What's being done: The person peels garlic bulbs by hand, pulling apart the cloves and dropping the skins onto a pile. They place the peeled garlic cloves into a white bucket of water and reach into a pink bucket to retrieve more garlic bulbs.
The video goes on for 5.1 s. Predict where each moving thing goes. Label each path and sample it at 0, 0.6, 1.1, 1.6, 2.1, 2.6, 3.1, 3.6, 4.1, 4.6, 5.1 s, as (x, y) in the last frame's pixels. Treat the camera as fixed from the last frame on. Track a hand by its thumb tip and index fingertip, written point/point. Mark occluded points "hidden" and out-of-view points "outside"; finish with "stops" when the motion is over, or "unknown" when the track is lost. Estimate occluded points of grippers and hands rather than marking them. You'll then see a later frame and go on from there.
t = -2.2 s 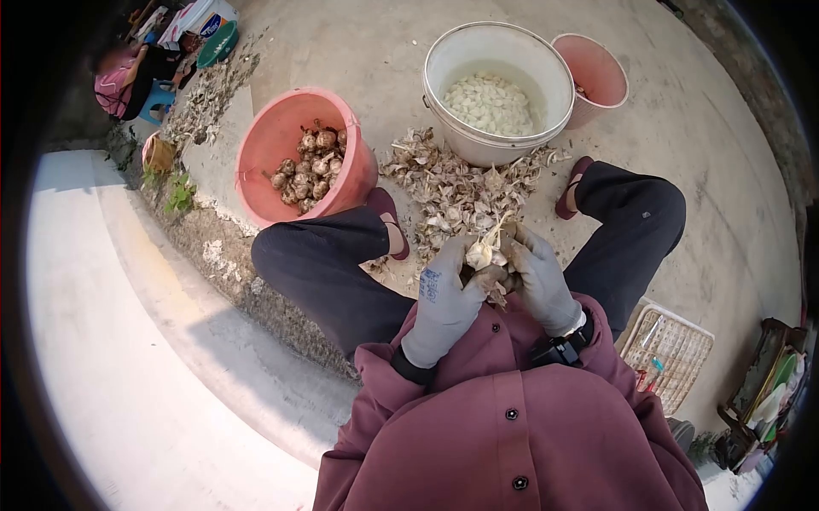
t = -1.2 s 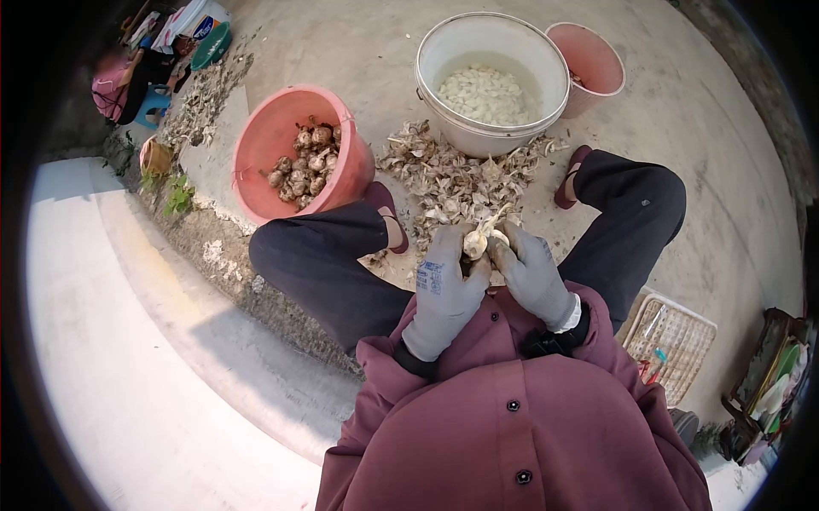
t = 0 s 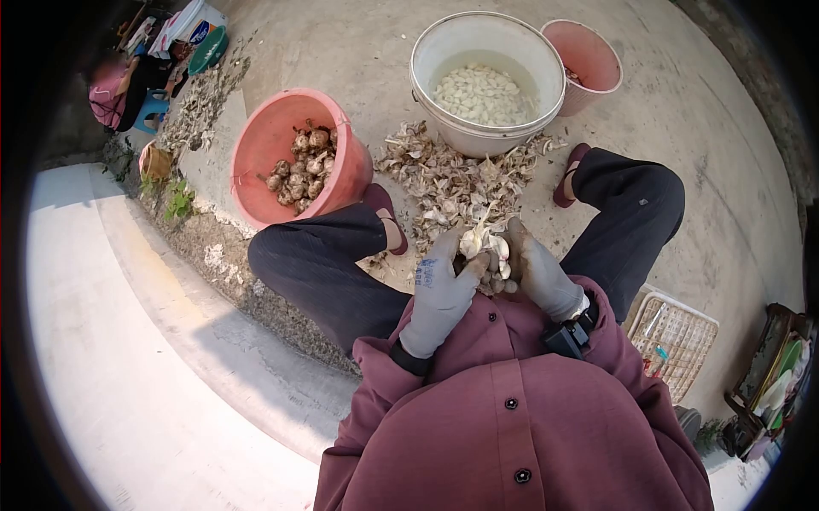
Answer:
garlic bulb with stem: (476, 243) (481, 241) (483, 244) (472, 229) (460, 233) (492, 257) (480, 253) (478, 272) (492, 280) (510, 258) (551, 260)
handful of peeled garlic cloves: (504, 268) (509, 270) (515, 268) (512, 265) (518, 251) (524, 234) (542, 237) (561, 240) (516, 250) (551, 232) hidden
left hand: (484, 258)/(480, 242) (486, 255)/(479, 233) (489, 259)/(482, 235) (470, 246)/(463, 216) (468, 247)/(454, 222) (474, 255)/(479, 242) (457, 231)/(464, 229) (461, 235)/(472, 248) (475, 235)/(481, 243) (494, 225)/(494, 228) (554, 219)/(541, 227)
right hand: (513, 219)/(484, 260) (510, 237)/(497, 263) (510, 241)/(500, 263) (520, 227)/(495, 256) (532, 237)/(519, 247) (507, 232)/(499, 223) (490, 247)/(486, 243) (530, 238)/(526, 229) (496, 252)/(492, 245) (531, 228)/(525, 229) (557, 245)/(544, 248)

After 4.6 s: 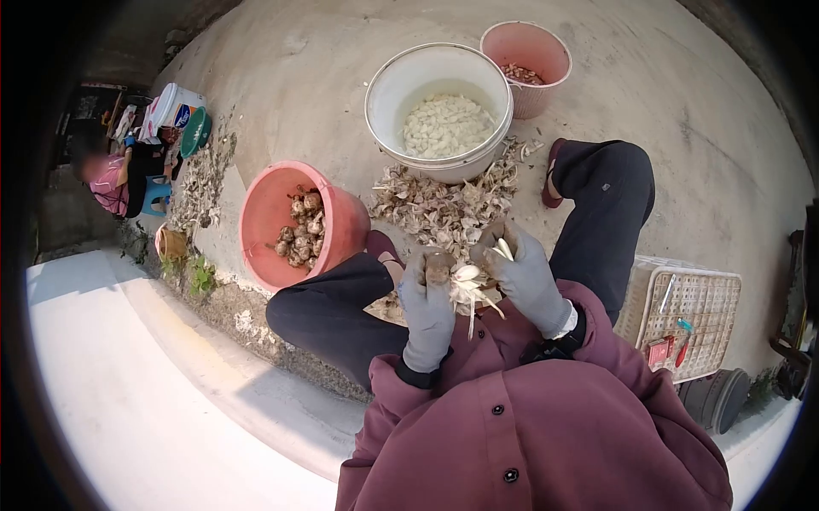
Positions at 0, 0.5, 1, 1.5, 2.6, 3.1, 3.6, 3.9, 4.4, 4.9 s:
garlic bulb with stem: (467, 282) (513, 274) (540, 256) (563, 250) (530, 282) (523, 289) (514, 295) (526, 303) (509, 284) (521, 288)
handful of peeled garlic cloves: (503, 249) hidden hidden hidden (561, 272) (549, 272) (538, 272) hidden hidden hidden
left hand: (442, 258)/(448, 259) (503, 236)/(497, 245) (530, 217)/(526, 226) (561, 205)/(554, 223) (531, 229)/(542, 228) (509, 247)/(519, 232) (497, 247)/(504, 231) (508, 269)/(511, 241) (489, 254)/(489, 234) (506, 269)/(516, 236)
right hand: (481, 251)/(479, 253) (513, 259)/(509, 262) (545, 240)/(540, 251) (565, 238)/(559, 256) (531, 286)/(541, 266) (526, 257)/(518, 265) (511, 273)/(511, 263) (527, 259)/(511, 268) (525, 248)/(508, 260) (521, 272)/(508, 284)

